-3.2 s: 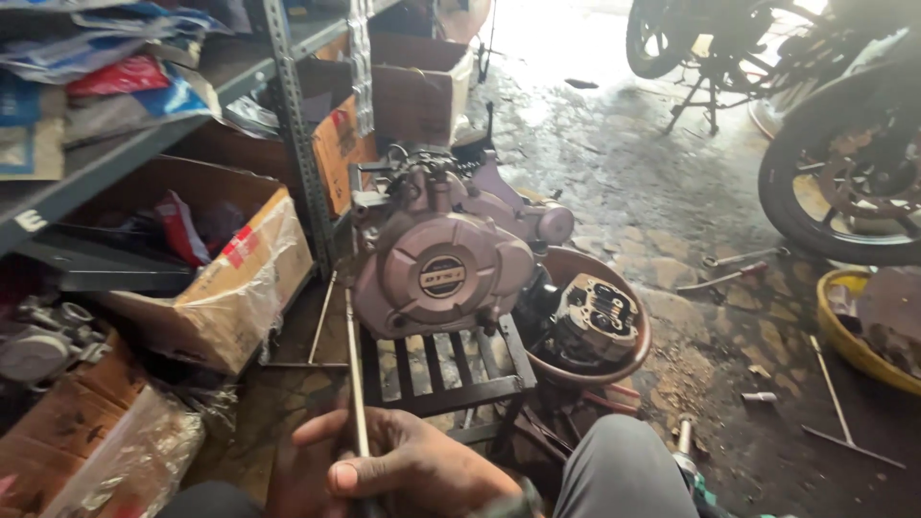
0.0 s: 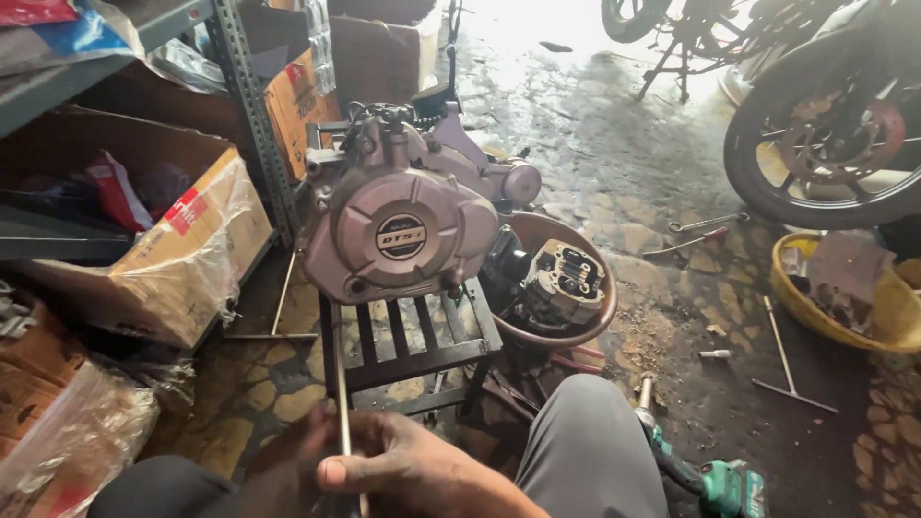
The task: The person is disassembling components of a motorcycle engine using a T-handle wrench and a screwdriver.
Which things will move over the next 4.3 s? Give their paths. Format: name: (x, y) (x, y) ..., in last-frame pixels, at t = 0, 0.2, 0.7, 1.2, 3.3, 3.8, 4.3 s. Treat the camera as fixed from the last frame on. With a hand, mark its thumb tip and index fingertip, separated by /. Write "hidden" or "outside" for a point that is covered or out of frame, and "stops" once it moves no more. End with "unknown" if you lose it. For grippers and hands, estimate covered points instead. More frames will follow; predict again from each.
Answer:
T-handle socket wrench: (344, 424) (321, 426) (357, 430) (387, 437) hidden (423, 422) (421, 405)
right hand: (333, 467)/(308, 450) (340, 483)/(296, 456) (348, 466)/(317, 461) (414, 501)/(396, 476) unknown

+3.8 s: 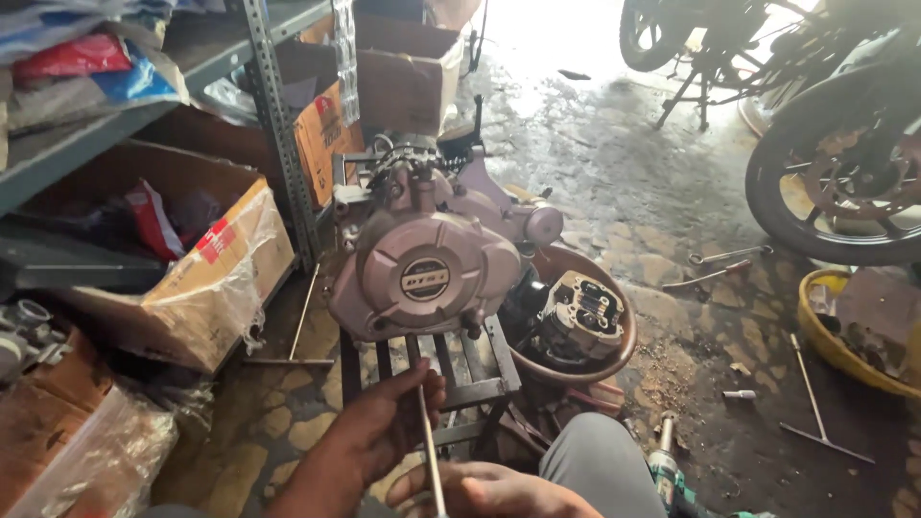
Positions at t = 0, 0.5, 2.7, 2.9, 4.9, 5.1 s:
T-handle socket wrench: (432, 453) (430, 435) (477, 456) (510, 445) (516, 408) (501, 403)
left hand: (426, 362)/(433, 380) (410, 366)/(443, 375) (463, 369)/(470, 376) (469, 352)/(477, 360) unknown
right hand: (450, 504)/(403, 505) (454, 486)/(449, 492) unknown

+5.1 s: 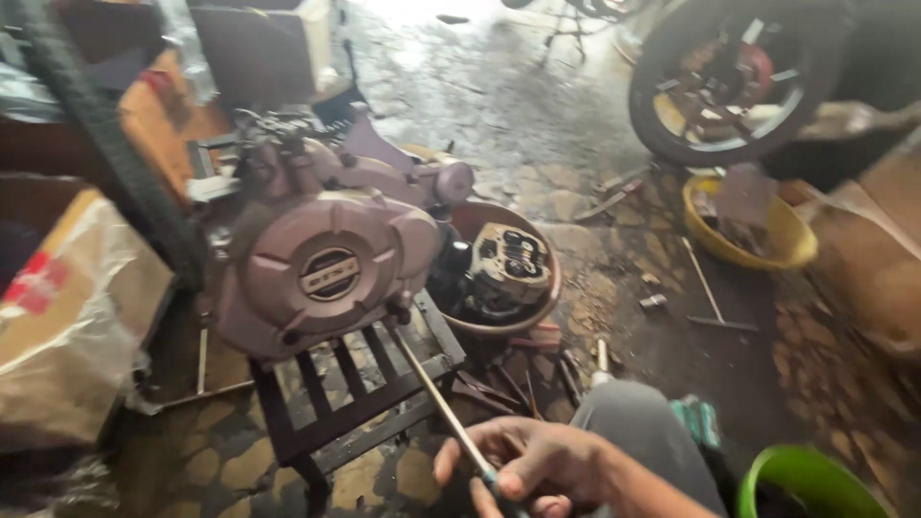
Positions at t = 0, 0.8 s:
T-handle socket wrench: (453, 422) (481, 421)
right hand: (518, 469)/(458, 460) (523, 475)/(513, 482)

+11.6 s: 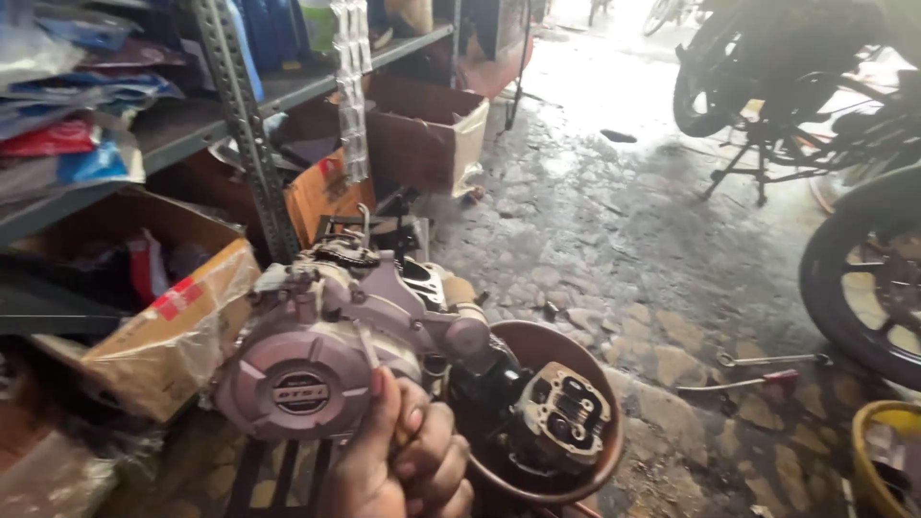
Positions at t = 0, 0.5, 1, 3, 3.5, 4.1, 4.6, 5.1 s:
green-handled screwdriver: (412, 424) (390, 457) outside hidden (479, 364) (460, 471) (466, 477) (491, 462)
left hand: (379, 377)/(409, 424) (352, 376)/(385, 428) (391, 447)/(414, 503) (470, 312)/(484, 296) (457, 339)/(481, 307) (442, 396)/(467, 404) (447, 373)/(474, 386) (458, 363)/(475, 387)

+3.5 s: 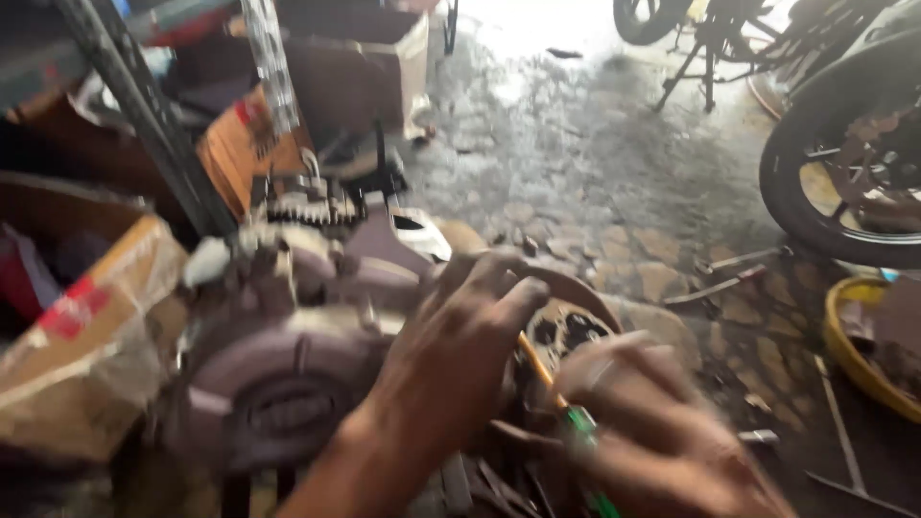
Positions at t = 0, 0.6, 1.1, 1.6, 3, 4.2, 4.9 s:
green-handled screwdriver: (570, 411) outside outside outside (642, 515) (539, 435) (544, 434)
left hand: (514, 368)/(544, 316) (524, 475)/(561, 477) (510, 424)/(551, 433) (528, 409)/(559, 440) (486, 372)/(521, 362) (459, 391)/(524, 380) (459, 389)/(527, 382)
right hand: (655, 470)/(657, 387) outside outside (608, 482)/outside (599, 484)/(550, 482) (513, 439)/(525, 418) (513, 424)/(521, 406)

